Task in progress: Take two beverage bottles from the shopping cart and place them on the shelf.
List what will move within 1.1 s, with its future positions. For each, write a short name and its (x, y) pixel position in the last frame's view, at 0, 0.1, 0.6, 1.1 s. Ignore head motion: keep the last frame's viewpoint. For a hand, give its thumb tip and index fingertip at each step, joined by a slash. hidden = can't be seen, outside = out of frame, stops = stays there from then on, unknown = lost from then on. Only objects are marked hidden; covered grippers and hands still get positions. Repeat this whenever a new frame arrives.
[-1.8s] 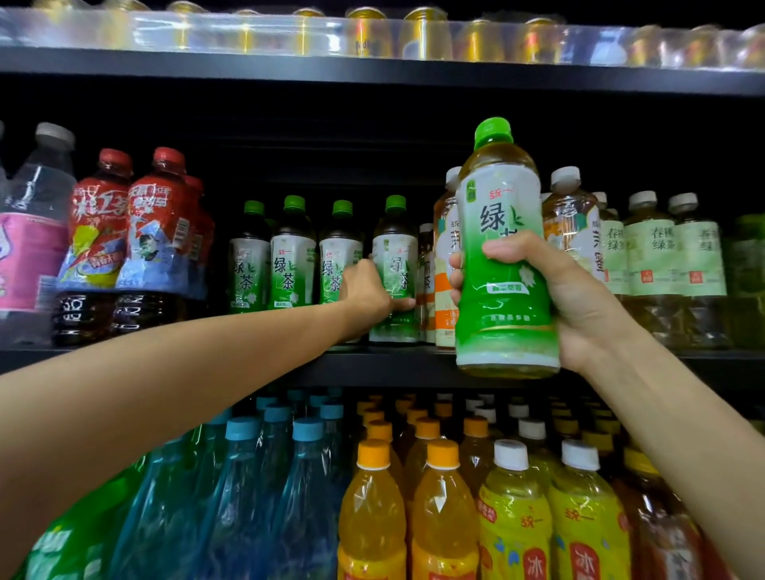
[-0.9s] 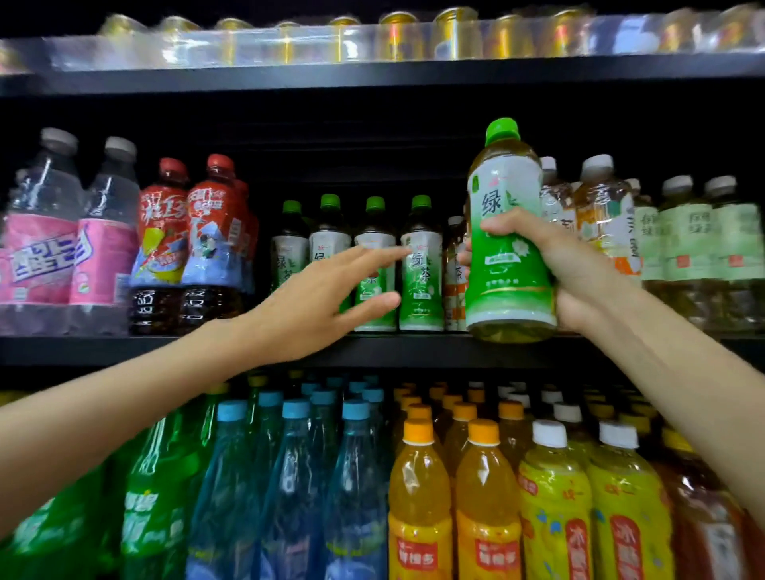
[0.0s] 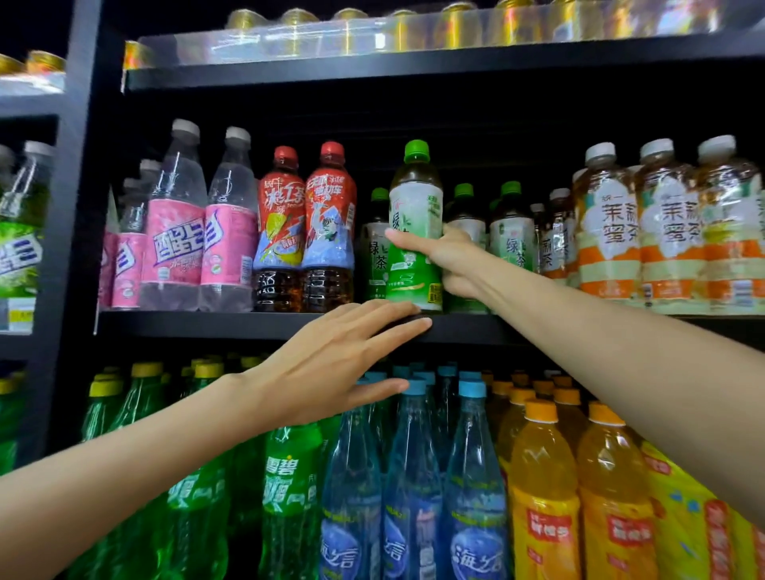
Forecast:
green tea bottle with green cap: (415, 228) (415, 228) (390, 235) (381, 241)
right hand: (378, 236)/(396, 228) (377, 241)/(394, 234) (375, 270)/(394, 263) (371, 271)/(402, 260)

